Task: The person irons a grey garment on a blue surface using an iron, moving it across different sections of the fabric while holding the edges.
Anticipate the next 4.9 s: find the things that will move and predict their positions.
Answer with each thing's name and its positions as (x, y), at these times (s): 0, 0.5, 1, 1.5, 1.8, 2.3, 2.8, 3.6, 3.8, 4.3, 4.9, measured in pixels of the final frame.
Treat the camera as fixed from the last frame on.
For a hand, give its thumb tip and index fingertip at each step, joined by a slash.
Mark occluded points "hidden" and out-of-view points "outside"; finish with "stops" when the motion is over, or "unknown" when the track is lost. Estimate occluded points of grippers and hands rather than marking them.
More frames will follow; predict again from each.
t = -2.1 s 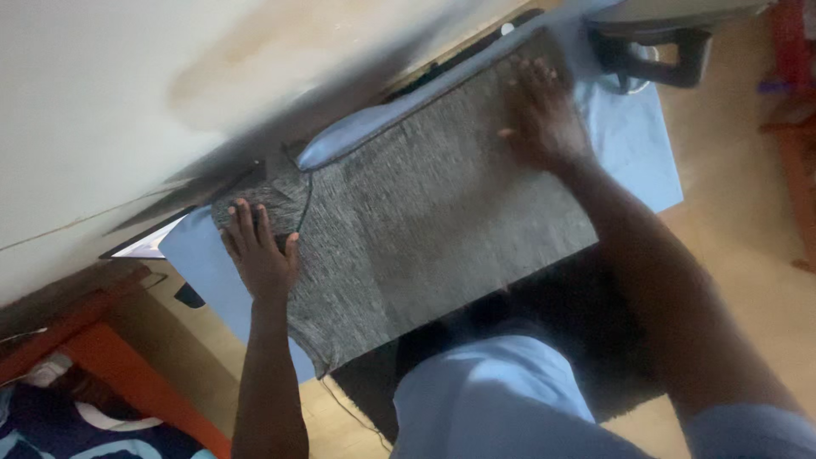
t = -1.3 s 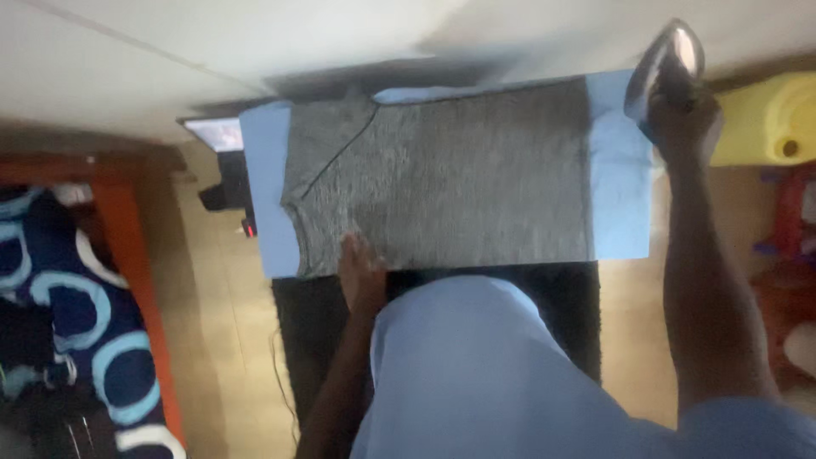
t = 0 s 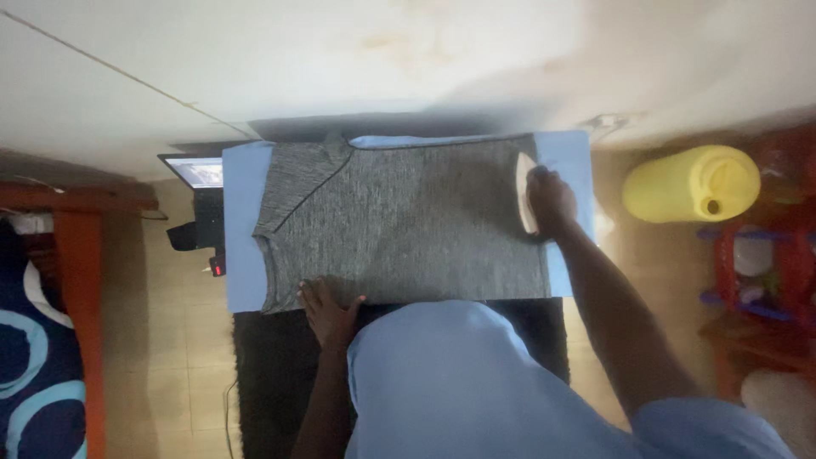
electric clothes iron: (532, 196) (536, 152) (481, 161) (513, 161) (461, 178) (372, 191) (340, 169) (287, 199) (241, 222) (200, 230) (170, 230)
grey T-shirt: (408, 219) (408, 219) (408, 219) (408, 219) (408, 219) (408, 219) (395, 221) (384, 218) (381, 221) (381, 219) (377, 214)
left hand: (365, 300)/(315, 281) (361, 304)/(317, 286) (360, 304)/(316, 283) (356, 305)/(313, 285) (358, 305)/(308, 287) (330, 289)/(299, 285) (256, 249)/(238, 248) (250, 238)/(250, 240) (244, 239)/(249, 242) (245, 239)/(247, 245) (237, 239)/(240, 243)
right hand: (532, 180)/(535, 178) (536, 156)/(537, 155) (471, 161)/(480, 163) (503, 160)/(517, 163) (453, 176)/(463, 175) (379, 191)/(401, 194) (364, 170)/(377, 173) (336, 197)/(336, 191) (287, 223)/(312, 225) (245, 232)/(271, 221) (235, 232)/(240, 223)

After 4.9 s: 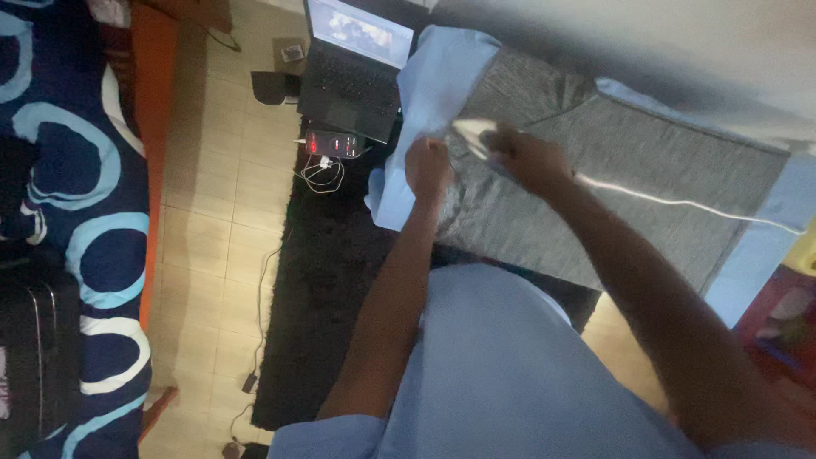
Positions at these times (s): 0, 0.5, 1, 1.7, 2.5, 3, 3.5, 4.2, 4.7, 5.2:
electric clothes iron: (497, 145) (506, 132) (528, 113) (554, 110) (545, 188) (535, 220) (542, 220) (515, 236) (516, 210) (519, 206)
grey T-shirt: (599, 189) (603, 198) (613, 201) (609, 199) (617, 202) (615, 205) stops
right hand: (491, 153)/(487, 140) (506, 139)/(515, 118) (529, 110)/(523, 101) (557, 106)/(563, 93) (532, 195)/(533, 178) (520, 224)/(522, 207) (525, 225)/(529, 208) (506, 240)/(517, 238) (509, 217)/(516, 208) (510, 211)/(514, 204)

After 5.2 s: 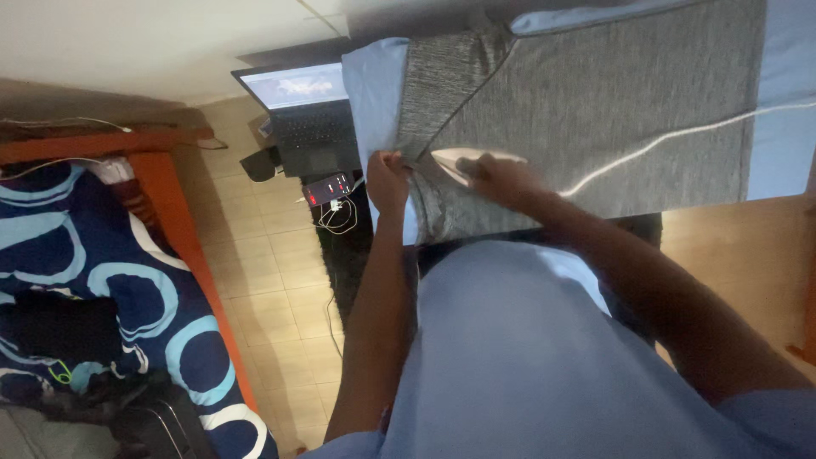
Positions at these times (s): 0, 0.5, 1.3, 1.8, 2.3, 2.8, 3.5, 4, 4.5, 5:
electric clothes iron: (478, 171) (523, 131) (599, 85) (635, 82) (716, 73) (763, 77) (800, 73) (754, 92) (654, 153) (716, 133)
grey T-shirt: (576, 122) (584, 126) (595, 133) stops
left hand: (399, 152)/(392, 159) (399, 151)/(393, 157) (520, 197)/(493, 163) (537, 206)/(509, 163) (531, 208)/(502, 166) (532, 208)/(503, 166) (533, 210)/(503, 166) (531, 211)/(500, 166) (539, 206)/(500, 161) (540, 206)/(495, 163)
right hand: (470, 180)/(475, 171) (522, 135)/(528, 130) (592, 87)/(599, 81) (632, 79)/(635, 72) (722, 59)/(705, 54) (768, 63)/(751, 61) (809, 53)/(814, 60) (744, 92)/(750, 91) (648, 159)/(649, 156) (721, 125)/(723, 126)

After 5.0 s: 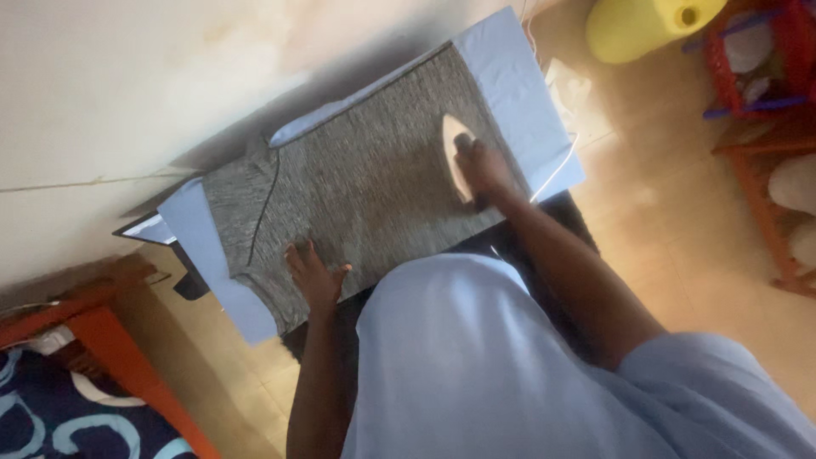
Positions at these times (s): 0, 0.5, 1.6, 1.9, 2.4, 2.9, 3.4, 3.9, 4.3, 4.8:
electric clothes iron: (464, 159) (492, 159) (515, 162) (523, 165) (478, 96) (374, 216) (346, 220) (306, 244) (281, 235) (272, 237)
grey T-shirt: (365, 189) (365, 189) (365, 189) (365, 189) (365, 189) (358, 195) (356, 192) (353, 189) (348, 189) (347, 185)
left hand: (354, 264)/(307, 241) (352, 265)/(305, 242) (351, 267)/(305, 244) (347, 269)/(293, 257) (281, 313)/(260, 342) (281, 315)/(273, 326) (292, 317)/(282, 327) (294, 315)/(278, 326) (292, 318)/(275, 322) (295, 315)/(280, 318)
right hand: (459, 154)/(470, 151) (487, 156)/(502, 150) (512, 157)/(529, 155) (519, 165)/(532, 156) (463, 104)/(469, 102) (380, 229)/(366, 226) (344, 227)/(331, 221) (310, 259)/(304, 254) (284, 250)/(279, 238) (273, 248)/(271, 231)

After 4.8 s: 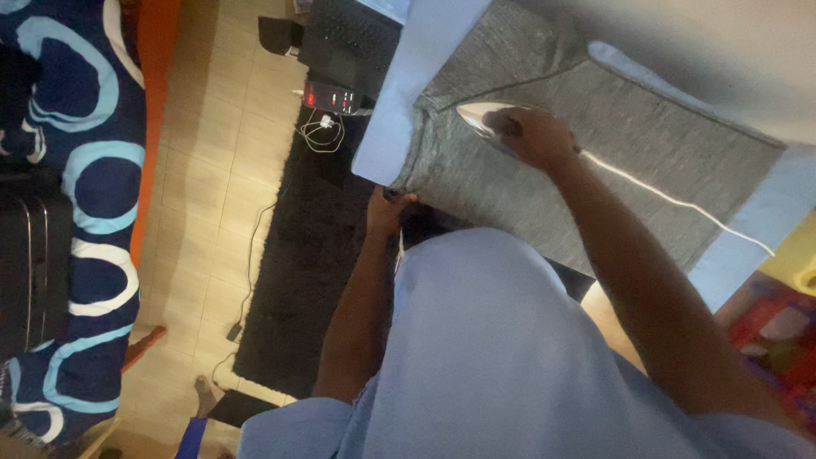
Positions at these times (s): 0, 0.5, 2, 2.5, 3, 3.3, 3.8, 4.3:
electric clothes iron: (504, 129) (530, 133) (650, 207) (686, 211) (728, 230) (727, 223) (737, 204) (763, 207)
grey T-shirt: (580, 153) (578, 156) (589, 179) (571, 171) (592, 177) (599, 174) stops
left hand: (414, 197)/(391, 181) (418, 195)/(397, 183) (418, 199)/(401, 189) (410, 197)/(384, 185) (431, 195)/(394, 176) (431, 195)/(382, 166) (476, 215)/(444, 166) (476, 215)/(448, 166)
right hand: (497, 139)/(504, 121) (526, 147)/(527, 129) (652, 205)/(659, 201) (698, 204)/(712, 208) (751, 219)/(756, 229) (732, 226)/(732, 225) (752, 194)/(757, 204) (789, 194)/(780, 206)

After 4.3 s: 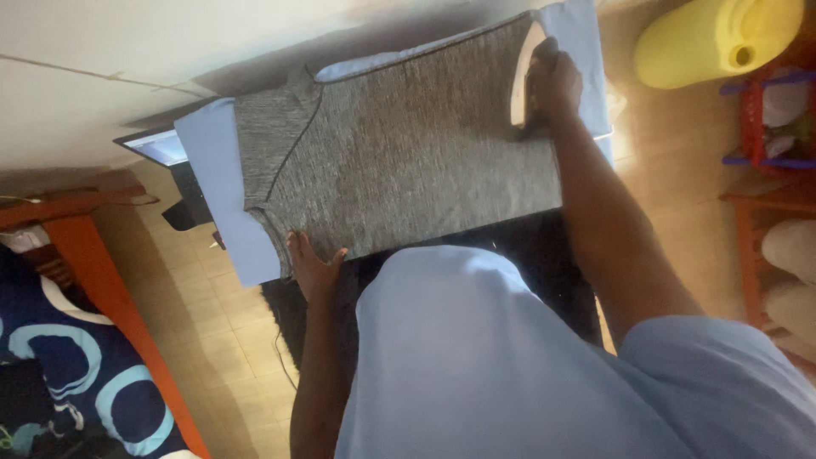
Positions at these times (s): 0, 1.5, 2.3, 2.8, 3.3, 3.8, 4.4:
electric clothes iron: (534, 78) (600, 156) (271, 179) (225, 189) (204, 157) (246, 153) (219, 177)
grey T-shirt: (400, 153) (400, 153) (371, 167) (349, 162) (353, 163) (355, 177) (346, 176)
left hand: (347, 251)/(297, 234) (319, 236)/(281, 243) (238, 219)/(226, 225) (227, 216)/(225, 222) (226, 217)/(227, 223) (223, 221)/(224, 225) (222, 226)/(222, 228)
right hand: (536, 57)/(547, 66) (572, 136)/(575, 134) (263, 185)/(259, 180) (225, 202)/(222, 188) (202, 167)/(206, 153) (238, 152)/(252, 138) (201, 170)/(220, 151)

